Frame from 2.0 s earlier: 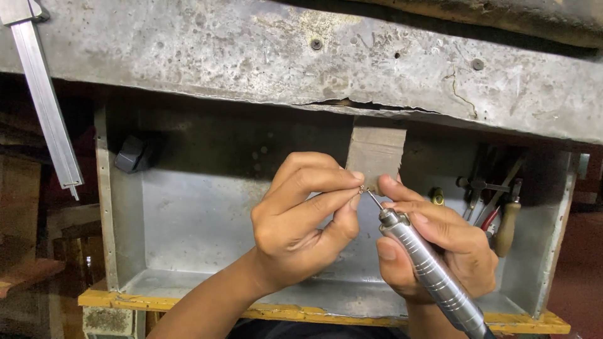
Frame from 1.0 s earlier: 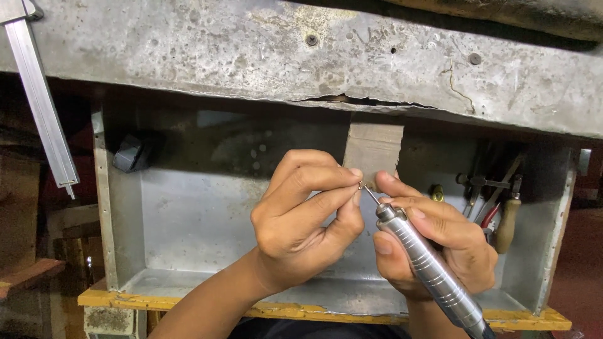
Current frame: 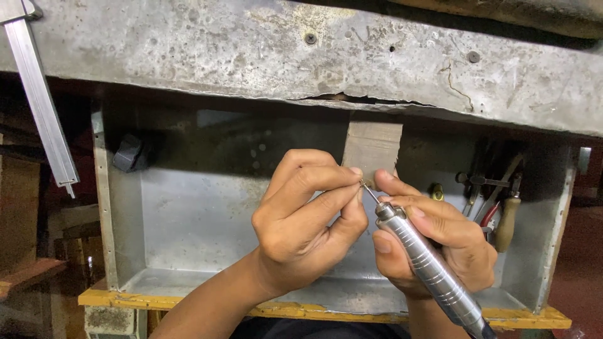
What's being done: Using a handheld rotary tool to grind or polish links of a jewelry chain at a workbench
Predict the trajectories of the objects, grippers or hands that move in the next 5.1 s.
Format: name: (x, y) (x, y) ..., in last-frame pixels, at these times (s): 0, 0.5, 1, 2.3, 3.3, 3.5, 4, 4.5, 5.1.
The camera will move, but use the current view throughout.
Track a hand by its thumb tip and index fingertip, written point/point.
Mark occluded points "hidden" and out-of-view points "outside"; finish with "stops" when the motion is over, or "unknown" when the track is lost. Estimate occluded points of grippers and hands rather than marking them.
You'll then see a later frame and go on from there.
silver rotary tool handpiece: (428, 264) (428, 264) (427, 265) (448, 272) (441, 268) (436, 268) (433, 265) (427, 265) (426, 261)
thin gold jewelry chain: (362, 183) (362, 183) (364, 183) (391, 251) (398, 253) (396, 257) (384, 248) (351, 182) (354, 181)
left hand: (358, 182)/(358, 192) (359, 183)/(359, 193) (362, 186)/(360, 190) (369, 253)/(378, 256) (388, 262)/(390, 268) (388, 269)/(390, 271) (374, 249)/(377, 256) (347, 182)/(348, 188) (348, 182)/(349, 187)
right hand: (380, 237)/(414, 219) (379, 234)/(413, 218) (377, 236)/(413, 221) (414, 240)/(404, 246) (405, 238)/(398, 238) (410, 236)/(393, 234) (392, 235)/(392, 224) (383, 240)/(416, 214) (373, 237)/(409, 217)

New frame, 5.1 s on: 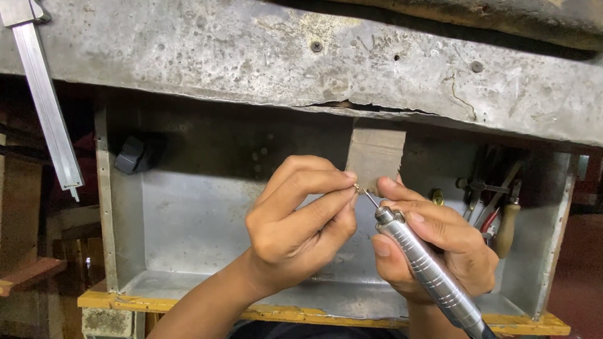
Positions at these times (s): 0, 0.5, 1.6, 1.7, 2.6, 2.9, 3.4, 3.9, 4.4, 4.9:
thin gold jewelry chain: (357, 187) (358, 188) (360, 188) (360, 188) (360, 189) (360, 189) (360, 189) (359, 188) (356, 191) (392, 263)
left hand: (351, 188)/(353, 194) (351, 186)/(351, 194) (354, 187)/(351, 198) (354, 187)/(352, 198) (356, 189)/(353, 199) (358, 193)/(352, 198) (356, 190)/(350, 198) (355, 189)/(352, 199) (353, 190)/(351, 198) (380, 269)/(384, 276)
right hand: (375, 242)/(411, 223) (373, 242)/(410, 225) (373, 239)/(408, 224) (373, 240)/(407, 224) (374, 241)/(410, 224) (373, 239)/(410, 224) (372, 237)/(409, 223) (372, 237)/(409, 222) (391, 249)/(426, 223) (399, 258)/(389, 240)

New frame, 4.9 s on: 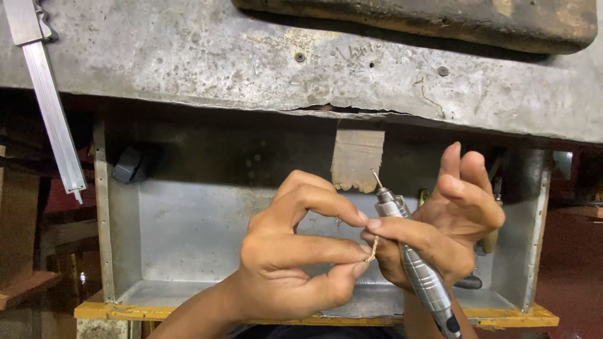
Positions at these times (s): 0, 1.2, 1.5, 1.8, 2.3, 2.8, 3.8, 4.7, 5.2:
silver rotary tool handpiece: (415, 260) (428, 259) (425, 259) (423, 256) (447, 258) (450, 260) (447, 261) (436, 247) (417, 256)
thin gold jewelry chain: (375, 248) (382, 248) (378, 246) (369, 245) (369, 241) (371, 243) (369, 243) (350, 237) (340, 184)
left hand: (364, 252)/(367, 258) (362, 255)/(368, 255) (359, 250)/(364, 252) (343, 257)/(348, 256) (322, 243)/(326, 248) (321, 241)/(327, 245) (320, 245)/(323, 248) (344, 238)/(348, 239) (336, 187)/(340, 189)
right hand: (382, 244)/(373, 230) (405, 244)/(394, 234) (395, 241)/(392, 234) (389, 234)/(389, 223) (418, 244)/(416, 233) (423, 254)/(416, 238) (415, 251)/(413, 234) (400, 213)/(421, 204) (377, 235)/(402, 207)

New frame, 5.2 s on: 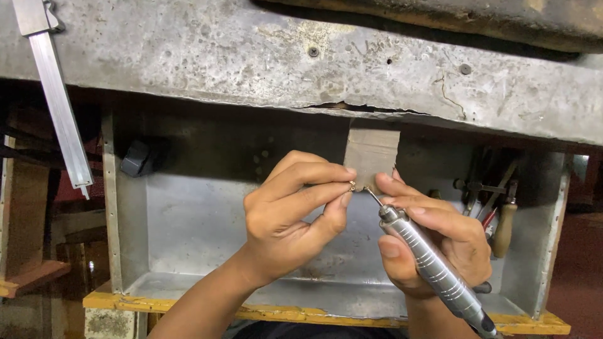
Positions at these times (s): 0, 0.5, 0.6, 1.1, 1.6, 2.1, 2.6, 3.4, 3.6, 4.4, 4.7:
silver rotary tool handpiece: (431, 264) (428, 261) (429, 261) (428, 260) (427, 260) (427, 260) (427, 261) (437, 263) (421, 264) (445, 266) (444, 265)
thin gold jewelry chain: (352, 186) (354, 182) (355, 182) (359, 183) (360, 182) (360, 181) (361, 181) (365, 210) (377, 246) (389, 244) (390, 244)
left hand: (348, 190)/(352, 192) (349, 192)/(353, 181) (349, 192)/(354, 185) (353, 186)/(352, 186) (354, 184)/(353, 186) (355, 183)/(352, 188) (357, 184)/(356, 189) (362, 212)/(364, 217) (369, 249)/(385, 252) (371, 245)/(375, 247) (372, 248)/(376, 246)
right hand: (388, 241)/(416, 212) (380, 237)/(416, 215) (380, 236)/(415, 214) (378, 235)/(411, 213) (375, 232)/(410, 215) (373, 234)/(410, 215) (373, 235)/(408, 219) (400, 233)/(405, 219) (392, 247)/(378, 225) (413, 245)/(402, 238) (412, 238)/(402, 235)

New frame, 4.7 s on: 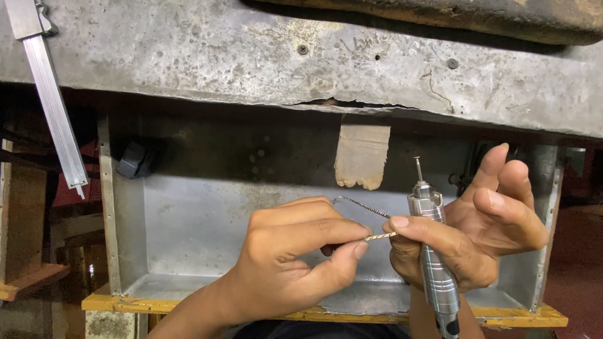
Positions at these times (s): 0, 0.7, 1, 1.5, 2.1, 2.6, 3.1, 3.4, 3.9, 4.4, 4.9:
silver rotary tool handpiece: (433, 255) (417, 252) (409, 255) (424, 255) (416, 255) stops
thin gold jewelry chain: (380, 236) (381, 244) (381, 253) (346, 201) (344, 180) stops
left hand: (362, 240)/(366, 238) (376, 250)/(376, 254) (377, 248)/(379, 260) (345, 199)/(343, 210) (338, 179)/(340, 186) stops
right hand: (402, 230)/(392, 227) (392, 218)/(377, 223) (394, 228)/(386, 229) (386, 230)/(412, 204) (365, 232)/(396, 209) stops

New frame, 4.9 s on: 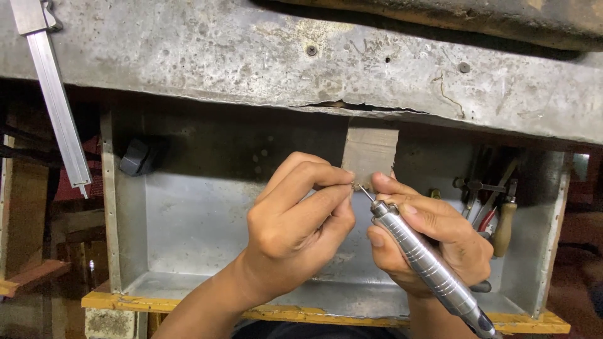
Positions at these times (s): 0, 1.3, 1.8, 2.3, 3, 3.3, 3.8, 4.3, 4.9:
silver rotary tool handpiece: (426, 264) (425, 265) (426, 265) (437, 265) (436, 267) (438, 264) (421, 257) (438, 267) (425, 264)
thin gold jewelry chain: (354, 186) (355, 187) (354, 187) (353, 194) (386, 254) (387, 248) (384, 265) (339, 196) (353, 186)
left hand: (347, 185)/(346, 195) (348, 185)/(346, 198) (349, 185)/(345, 198) (350, 195)/(352, 203) (366, 255)/(368, 258) (368, 252)/(377, 247) (376, 276)/(382, 279) (338, 200)/(343, 203) (347, 184)/(349, 192)
right hand: (369, 234)/(405, 214) (365, 234)/(401, 215) (366, 233)/(402, 214) (392, 240)/(425, 213) (410, 249)/(395, 236) (406, 239)/(398, 234) (387, 228)/(381, 211) (396, 243)/(423, 209) (374, 240)/(409, 216)

